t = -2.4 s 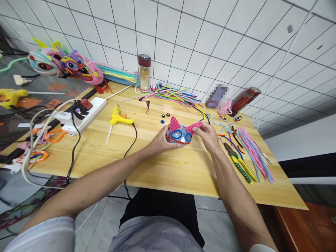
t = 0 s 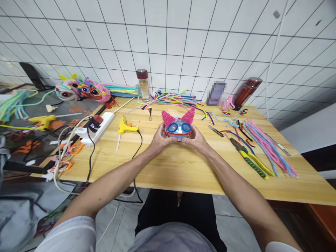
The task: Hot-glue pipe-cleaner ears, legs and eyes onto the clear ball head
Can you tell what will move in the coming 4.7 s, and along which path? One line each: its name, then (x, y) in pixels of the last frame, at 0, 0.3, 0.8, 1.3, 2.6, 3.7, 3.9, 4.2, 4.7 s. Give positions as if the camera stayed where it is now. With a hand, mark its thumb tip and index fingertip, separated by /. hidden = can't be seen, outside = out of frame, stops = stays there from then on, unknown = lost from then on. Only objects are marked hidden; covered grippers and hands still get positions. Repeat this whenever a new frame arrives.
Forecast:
blue pipe-cleaner ball head with pink ears: (178, 129) (205, 119) (211, 121) (191, 127) (176, 132) (174, 137) stops
left hand: (180, 139)/(173, 122) (173, 133)/(171, 123) (180, 141)/(178, 131) (178, 143)/(172, 120) (176, 138)/(176, 127) (185, 155)/(181, 128) (184, 157)/(181, 135) (182, 149)/(179, 133) (182, 149)/(179, 132)
right hand: (181, 140)/(181, 124) (219, 119)/(202, 118) (228, 122)/(207, 114) (200, 126)/(185, 125) (180, 135)/(181, 133) (172, 143)/(177, 137) (171, 144)/(177, 139) (175, 139)/(173, 135) (175, 139)/(173, 135)

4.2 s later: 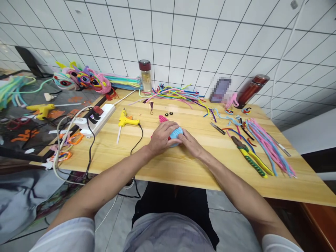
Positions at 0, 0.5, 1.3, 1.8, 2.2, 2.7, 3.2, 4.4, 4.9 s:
blue pipe-cleaner ball head with pink ears: (174, 134) (174, 133) (175, 133) (176, 131) (176, 130) (180, 122) (175, 123) (179, 127) (177, 127)
left hand: (183, 143)/(180, 128) (183, 144)/(181, 126) (184, 145)/(182, 127) (180, 151)/(178, 118) (181, 144)/(179, 120) (176, 130)/(173, 119) (174, 130)/(172, 117) (178, 133)/(177, 119) (181, 135)/(175, 120)
right hand: (176, 134)/(174, 129) (176, 133)/(174, 130) (174, 139)/(175, 129) (176, 137)/(177, 129) (177, 136)/(177, 128) (178, 133)/(192, 114) (191, 129)/(193, 114) (183, 138)/(180, 120) (180, 136)/(180, 122)

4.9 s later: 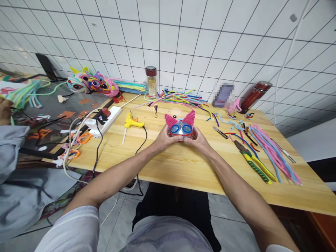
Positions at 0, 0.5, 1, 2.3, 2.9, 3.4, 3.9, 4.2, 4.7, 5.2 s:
blue pipe-cleaner ball head with pink ears: (181, 130) (187, 128) (190, 125) (190, 122) (192, 125) (180, 103) (174, 108) (179, 113) (182, 116) (188, 125)
yellow and green pliers: (253, 162) (253, 162) (253, 162) (253, 162) (246, 156) (222, 147) (180, 132) (182, 132) (184, 139) (184, 139)
left hand: (184, 138)/(178, 124) (185, 138)/(180, 120) (181, 132)/(179, 123) (189, 131)/(179, 113) (190, 133)/(190, 119) (179, 109)/(174, 101) (175, 113)/(170, 105) (180, 119)/(176, 109) (183, 123)/(178, 112) (188, 132)/(185, 119)
right hand: (183, 139)/(184, 125) (189, 138)/(188, 124) (189, 132)/(192, 123) (201, 129)/(203, 120) (246, 160)/(249, 158) (221, 151)/(223, 154) (184, 129)/(183, 131) (193, 134)/(194, 133) (187, 136)/(187, 133) (202, 134)/(201, 131)

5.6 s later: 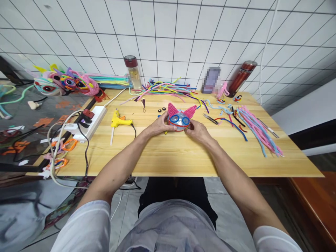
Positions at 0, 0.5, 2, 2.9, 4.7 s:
left hand: (178, 130)/(177, 112) (179, 128)/(175, 113) (178, 132)/(175, 114) (174, 124)/(165, 109) (151, 101)/(152, 105)
right hand: (186, 129)/(185, 127) (184, 127)/(183, 115) (185, 128)/(183, 116) (189, 126)/(193, 115) (201, 117)/(202, 116)

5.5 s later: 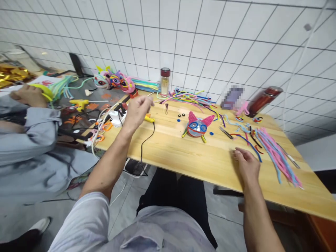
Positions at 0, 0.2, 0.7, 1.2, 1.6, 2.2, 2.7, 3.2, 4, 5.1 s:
yellow hot glue gun: (148, 119) (148, 119) (148, 119) (148, 119) (148, 119) (148, 119) (148, 119) (148, 119) (144, 116) (243, 151)
left hand: (153, 98)/(152, 108) (153, 131)/(149, 132) (149, 141)/(148, 138) (149, 143)/(148, 141) (150, 144)/(148, 142) (146, 141)/(146, 141) (155, 130)/(155, 133) (145, 117)/(140, 117) (149, 113)/(143, 114) (206, 143)/(195, 142)
right hand: (235, 149)/(235, 147) (232, 151)/(233, 148) (227, 149)/(227, 149) (231, 148)/(232, 150) (230, 149)/(231, 150) (219, 143)/(217, 143) (214, 145)/(212, 145) (213, 145)/(211, 145) (215, 145)/(211, 145) (235, 157)/(236, 152)

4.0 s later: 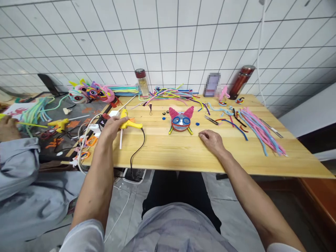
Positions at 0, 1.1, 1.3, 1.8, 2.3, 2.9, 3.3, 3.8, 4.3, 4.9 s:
yellow hot glue gun: (127, 122) (228, 135) (221, 130) (216, 120) (211, 123) (209, 124) (209, 124) (208, 124) stops
left hand: (130, 118)/(125, 120) (187, 135)/(178, 136) (176, 126)/(169, 135) (183, 129)/(171, 115) (183, 129)/(175, 117) stops
right hand: (202, 134)/(199, 135) (218, 142)/(220, 137) (214, 137)/(211, 135) (210, 127)/(208, 126) (207, 128)/(204, 129) (205, 130)/(202, 131) (205, 130)/(202, 131) (204, 130)/(201, 132) stops

